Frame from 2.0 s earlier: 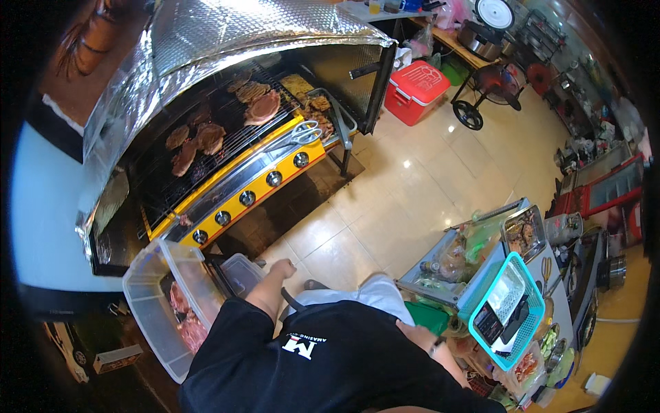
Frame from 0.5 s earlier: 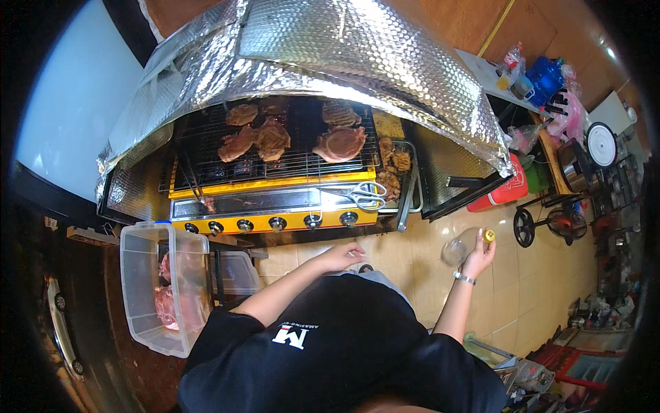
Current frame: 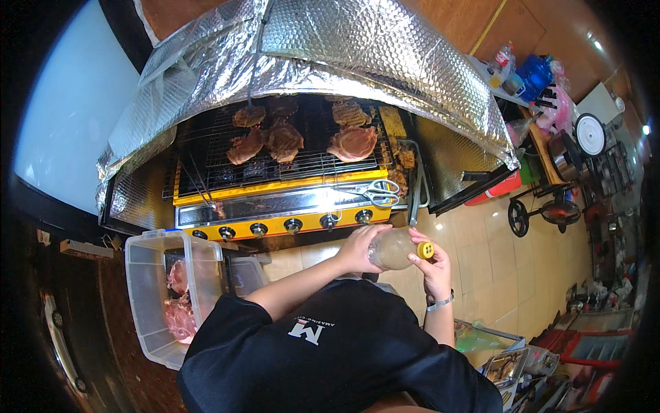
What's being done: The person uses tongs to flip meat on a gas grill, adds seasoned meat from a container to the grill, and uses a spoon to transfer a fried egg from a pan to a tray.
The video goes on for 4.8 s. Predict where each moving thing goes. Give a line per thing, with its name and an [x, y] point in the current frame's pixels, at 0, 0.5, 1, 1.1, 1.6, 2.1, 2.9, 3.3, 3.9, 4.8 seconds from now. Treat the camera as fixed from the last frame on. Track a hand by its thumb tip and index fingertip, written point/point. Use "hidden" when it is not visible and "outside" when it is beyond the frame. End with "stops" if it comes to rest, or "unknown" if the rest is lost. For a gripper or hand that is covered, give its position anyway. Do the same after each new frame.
clear plastic bottle with yellow cap: [398, 249] [385, 249] [390, 248] [390, 248] [445, 244] [498, 188] hidden hidden hidden hidden
left hand: [385, 269]/[389, 226] [380, 275]/[377, 236] [385, 272]/[382, 234] [385, 273]/[382, 234] [385, 275]/[382, 247] [355, 269]/[339, 259] [367, 272]/[351, 263] [357, 260]/[346, 248] [306, 248]/[296, 257] [332, 274]/[324, 274]
right hand: [408, 257]/[411, 240] [384, 249]/[395, 226] [392, 242]/[398, 224] [395, 239]/[397, 225] [468, 236]/[466, 233] [505, 180]/[505, 178] [440, 214]/[435, 217] [422, 214]/[409, 220] [425, 201]/[416, 211] [423, 216]/[416, 223]

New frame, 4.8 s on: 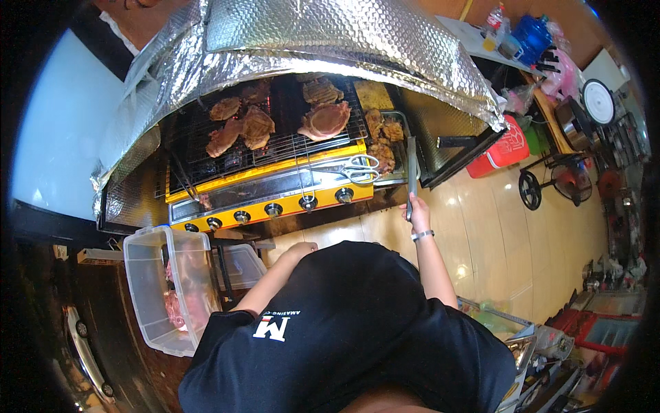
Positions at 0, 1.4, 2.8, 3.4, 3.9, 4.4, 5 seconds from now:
long dark steel tongs: [411, 176] [289, 106] [275, 109] [357, 163] [386, 159] [402, 156] [396, 151]
shiny steel tongs: [184, 178] [180, 173] [228, 176] [291, 161] [292, 149] [298, 152] [294, 156]
well-browned pork chop: [255, 92] [255, 92] [254, 96] [324, 122] [366, 108] [387, 125] [387, 126]
left hand: [322, 256]/[315, 256] [202, 187]/[189, 192] [228, 196]/[241, 196] [283, 182]/[283, 185] [281, 168]/[281, 177] [281, 175]/[285, 184] [279, 179]/[286, 187]
right hand: [412, 192]/[406, 200] [298, 113]/[304, 122] [293, 118]/[298, 128] [376, 187]/[373, 193] [395, 201]/[394, 195] [405, 184]/[404, 184] [401, 172]/[405, 179]

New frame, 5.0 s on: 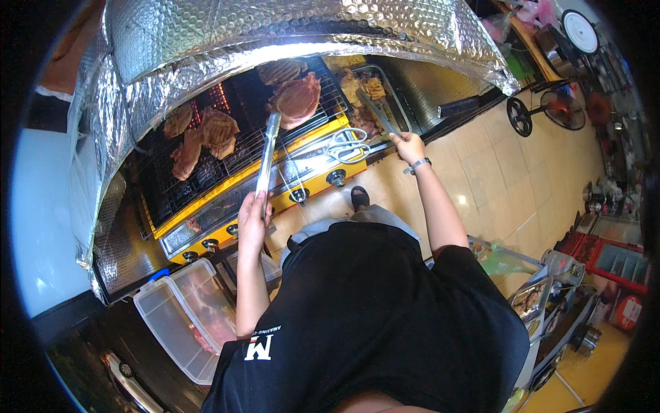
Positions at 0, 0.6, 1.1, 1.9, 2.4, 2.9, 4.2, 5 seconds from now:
long dark steel tongs: [378, 114] [378, 104] [253, 138] [228, 112] [198, 141] [188, 136] [200, 119] [201, 138]
shiny steel tongs: [267, 159] [265, 163] [218, 192] [204, 207] [209, 209] [203, 218] [204, 209] [186, 207]
round browned pork chop: [219, 133] [219, 133] [218, 132] [202, 97] stops
oblong pork chop: [187, 154] [187, 154] [187, 154] [187, 154] [187, 154] [187, 154] [187, 154] [167, 143]
left hand: [258, 190]/[269, 195] [261, 195]/[269, 200] [228, 221]/[235, 223] [218, 233]/[225, 235] [222, 234]/[229, 235] [216, 241]/[224, 241] [219, 231]/[226, 232] [199, 224]/[209, 228]
right hand: [390, 135]/[395, 139] [388, 132]/[399, 123] [281, 148]/[289, 158] [240, 114]/[252, 100] [205, 142]/[220, 133] [200, 148]/[205, 146] [220, 125]/[233, 115] [223, 148]/[228, 133]

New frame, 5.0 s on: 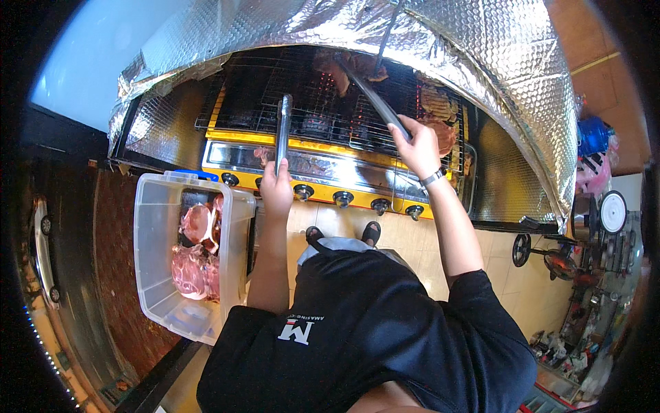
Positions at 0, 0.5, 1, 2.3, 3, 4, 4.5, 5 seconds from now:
long dark steel tongs: [375, 100] [371, 122] [357, 135] [188, 237] [209, 216] [392, 137] [413, 131] [405, 118]
shiny steel tongs: [283, 134] [298, 126] [296, 182] [137, 288] [172, 276] [195, 238] [228, 218] [188, 251]
oblong pork chop: [333, 71] [327, 92] stops
small marinated raw pork chop: [197, 223] [197, 223] [197, 223] [187, 226] [182, 223] [368, 103] stops
left hand: [284, 160]/[287, 171] [299, 151]/[297, 156] [301, 221]/[298, 219] [159, 317]/[166, 314] [178, 297]/[179, 296] [204, 278]/[212, 280] [234, 264]/[240, 264] [200, 287]/[207, 288]
right hand: [392, 127]/[397, 119] [385, 149]/[393, 140] [388, 163]/[386, 169] [207, 237]/[211, 231] [235, 222]/[244, 204] [414, 156]/[422, 141] [422, 154]/[427, 151] [416, 137]/[425, 131]

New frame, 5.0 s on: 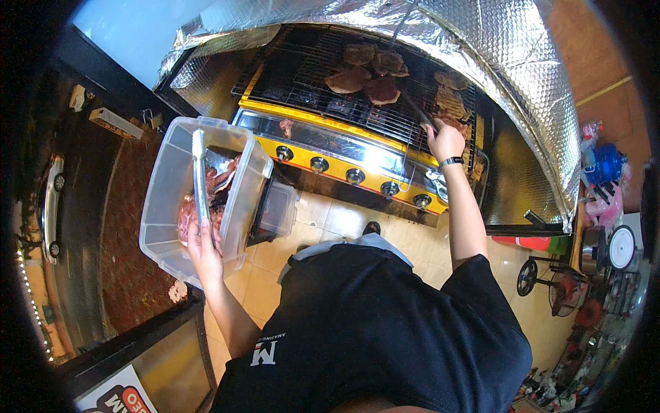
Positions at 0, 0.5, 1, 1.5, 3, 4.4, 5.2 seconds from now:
long dark steel tongs: [418, 108] [412, 120] [214, 181] [207, 190] [190, 213] [407, 129] [413, 141]
shiny steel tongs: [201, 183] [173, 199] [153, 227] [145, 246] [149, 247] [348, 127] [340, 117]
pink marinated raw pork chop: [220, 178] [220, 178] [220, 178] [214, 179] [186, 214] [375, 106] [377, 106]
left hand: [202, 219]/[209, 224] [183, 236]/[191, 238] [168, 261]/[173, 260] [159, 277]/[167, 279] [159, 277]/[168, 279] [340, 148]/[329, 151] [331, 129]/[321, 131]
right hand: [427, 126]/[436, 122] [420, 136]/[430, 128] [238, 163]/[243, 161] [223, 180]/[228, 175] [212, 212]/[219, 203] [416, 154]/[424, 153] [425, 166]/[423, 174]

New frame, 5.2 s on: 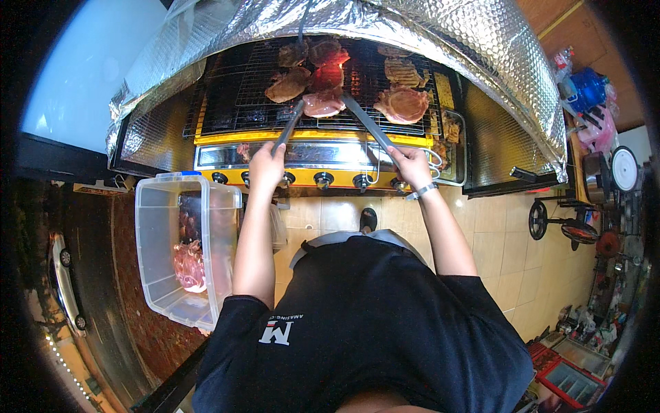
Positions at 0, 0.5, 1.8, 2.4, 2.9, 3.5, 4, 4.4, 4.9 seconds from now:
long dark steel tongs: [370, 127] [364, 141] [366, 132] [390, 122] [412, 88] [436, 100] [438, 146] [441, 139] [439, 123]
shiny steel tongs: [288, 128] [302, 134] [279, 129] [296, 136] [291, 164] [299, 160] [316, 162] [311, 171] [298, 181]
left hand: [281, 145]/[274, 148] [294, 151]/[285, 154] [278, 148]/[267, 149] [293, 161]/[287, 168] [288, 192]/[290, 200] [293, 190]/[296, 197] [308, 192]/[309, 196] [305, 200]/[305, 208] [294, 209]/[295, 217]
right hand: [389, 149]/[390, 157] [386, 163]/[394, 150] [383, 156]/[391, 152] [407, 149]/[415, 142] [425, 110]/[434, 117] [443, 117]/[450, 120] [446, 169]/[441, 177] [448, 160]/[452, 162] [446, 144]/[450, 145]

